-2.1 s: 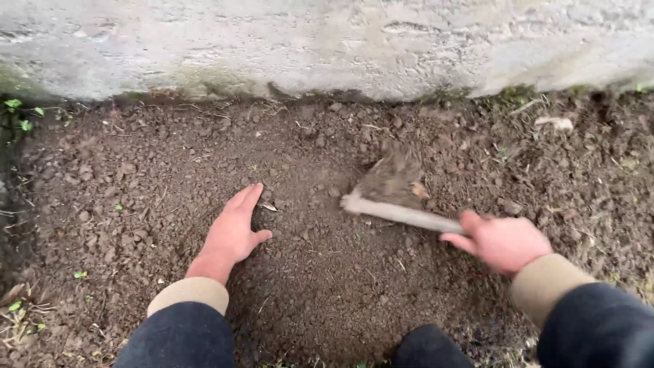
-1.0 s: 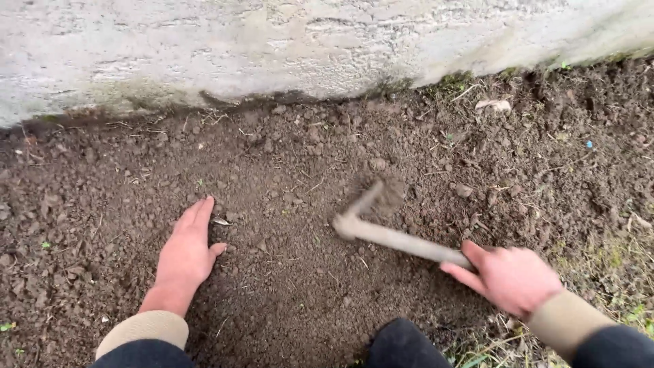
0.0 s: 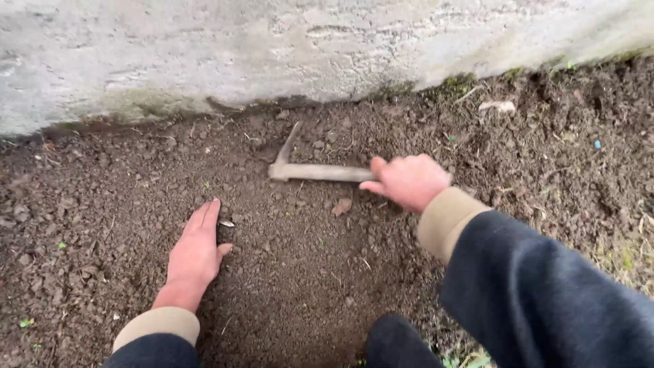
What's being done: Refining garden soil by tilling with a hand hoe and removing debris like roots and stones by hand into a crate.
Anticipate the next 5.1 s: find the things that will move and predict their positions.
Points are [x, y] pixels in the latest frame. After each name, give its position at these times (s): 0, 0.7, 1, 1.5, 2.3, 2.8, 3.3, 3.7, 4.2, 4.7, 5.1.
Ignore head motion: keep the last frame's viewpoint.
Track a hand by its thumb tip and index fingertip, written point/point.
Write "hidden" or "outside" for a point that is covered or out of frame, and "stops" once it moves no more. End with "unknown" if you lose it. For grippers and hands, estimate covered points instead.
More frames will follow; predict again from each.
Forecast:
hand hoe with wooden handle: [317, 172] [385, 154] [321, 195] [236, 140] [296, 176] [238, 188] [124, 142] [245, 168] [241, 162] [193, 162] [254, 143]
left hand: [229, 246]/[215, 200] [231, 245]/[217, 200] [230, 245]/[218, 200] [233, 246]/[217, 201] [239, 242]/[218, 214] [228, 242]/[172, 213] [201, 262]/[154, 227] [190, 271]/[154, 227] [196, 268]/[158, 225] stops
right hand: [361, 186]/[384, 179] [394, 201]/[416, 214] [341, 235]/[349, 250] [304, 188]/[323, 219] [333, 207]/[351, 232] [281, 210]/[314, 224] [224, 179]/[256, 205] [294, 184]/[330, 219] [282, 181]/[319, 204] [235, 179]/[283, 197] [297, 178]/[331, 211]

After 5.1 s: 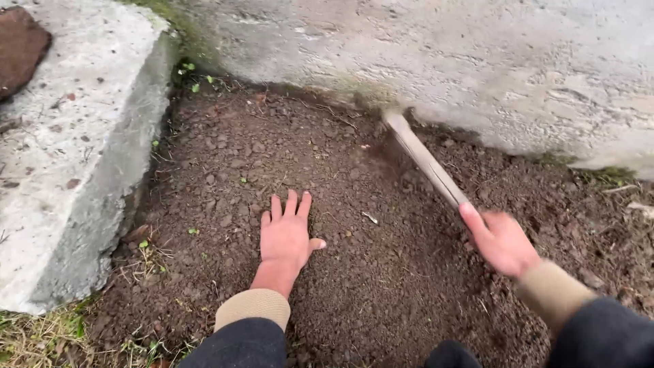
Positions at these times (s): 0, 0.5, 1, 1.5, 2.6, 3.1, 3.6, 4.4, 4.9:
hand hoe with wooden handle: [423, 158] [431, 173] [369, 177] [379, 172] [378, 180] [344, 169] [386, 183] [475, 182] [438, 210]
right hand: [459, 204]/[469, 244] [460, 220]/[469, 258] [407, 203]/[428, 222] [415, 205]/[432, 225] [417, 204]/[443, 226] [428, 221]/[435, 225] [425, 207]/[453, 226] [510, 241]/[510, 280] [456, 241]/[436, 276]

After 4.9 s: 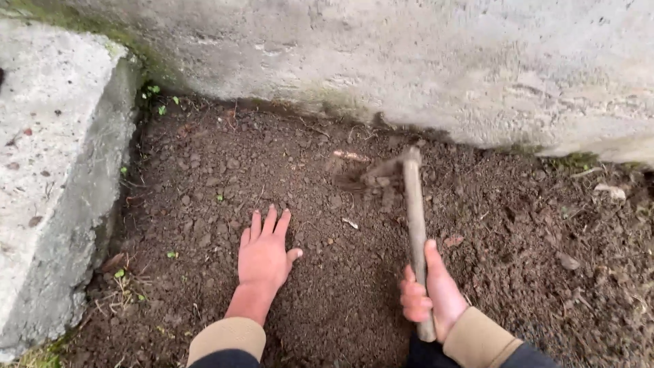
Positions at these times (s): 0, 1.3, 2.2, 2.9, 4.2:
hand hoe with wooden handle: [415, 210] [285, 138] [421, 204] [504, 261] [473, 207]
left hand: [301, 248]/[285, 208] [284, 242]/[286, 227] [286, 230]/[282, 218] [386, 227]/[387, 203] [342, 189]/[342, 176]
right hand: [434, 239]/[419, 275] [344, 194]/[359, 195] [472, 254]/[481, 274] [564, 313]/[575, 343] [506, 265]/[504, 295]

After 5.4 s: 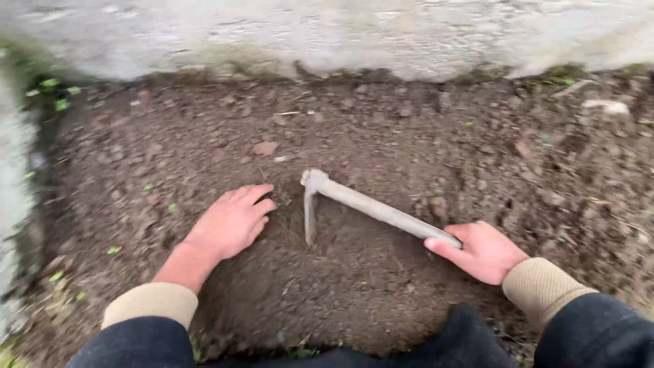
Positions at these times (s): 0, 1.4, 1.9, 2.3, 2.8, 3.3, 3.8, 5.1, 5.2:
hand hoe with wooden handle: [366, 204] [416, 177] [426, 173] stops
left hand: [264, 221]/[269, 209] [270, 226]/[275, 209] [327, 309]/[322, 270] [300, 291]/[287, 256] [206, 316]/[169, 307] [188, 326]/[157, 324] [149, 334]/[123, 332] [136, 340]/[114, 338] [128, 347]/[107, 344]
right hand: [427, 243]/[458, 257] [476, 215]/[497, 221] [332, 291]/[325, 259] [341, 253]/[332, 234] [281, 260]/[265, 246] [215, 285]/[212, 264] [190, 258]/[177, 244] [98, 293]/[95, 279] [109, 286]/[117, 272]

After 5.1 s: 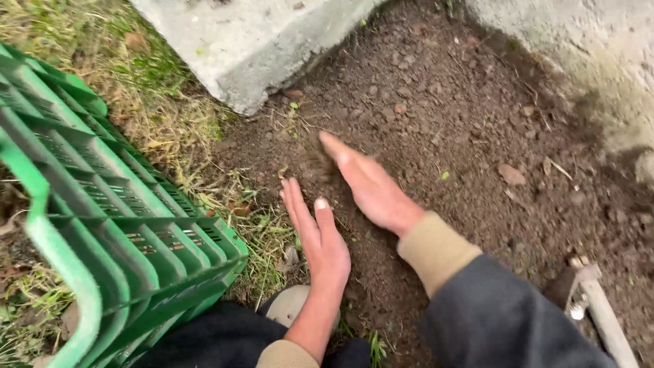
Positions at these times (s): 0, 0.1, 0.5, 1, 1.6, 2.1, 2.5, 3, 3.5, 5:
left hand: [314, 201]/[288, 179] [305, 199]/[280, 178] [315, 200]/[293, 173] [442, 221]/[444, 209] [510, 343]/[512, 321] outside outside outside outside outside
right hand: [343, 147]/[327, 130] [344, 148]/[334, 139] [384, 213]/[371, 191] [469, 287]/[456, 266] outside/[508, 346] outside outside outside outside outside

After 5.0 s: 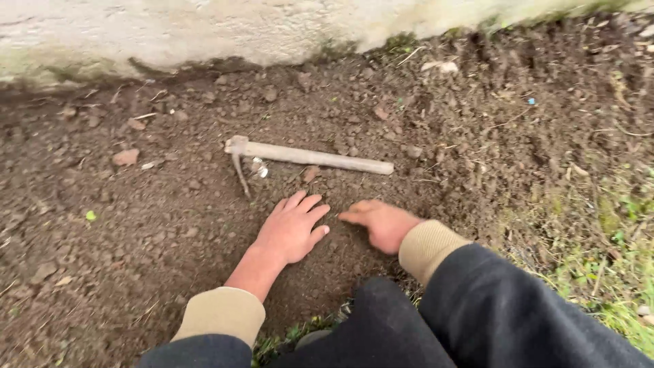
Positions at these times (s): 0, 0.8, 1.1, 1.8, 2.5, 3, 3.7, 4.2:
hand hoe with wooden handle: [298, 156] [279, 161] [391, 137] [366, 131] [319, 161] [304, 158] [75, 202] [275, 125]
left hand: [324, 227]/[325, 210] [286, 235]/[289, 213] [287, 227]/[286, 199] [280, 212]/[278, 179] [108, 224]/[86, 212] [9, 276]/outside outside [127, 202]/[130, 191]
right hand: [375, 225]/[342, 213] [324, 195]/[340, 207] [417, 181]/[435, 186] [396, 177]/[403, 200] [358, 202]/[372, 201] [346, 194]/[362, 188] [138, 234]/[168, 214] [313, 169]/[343, 167]

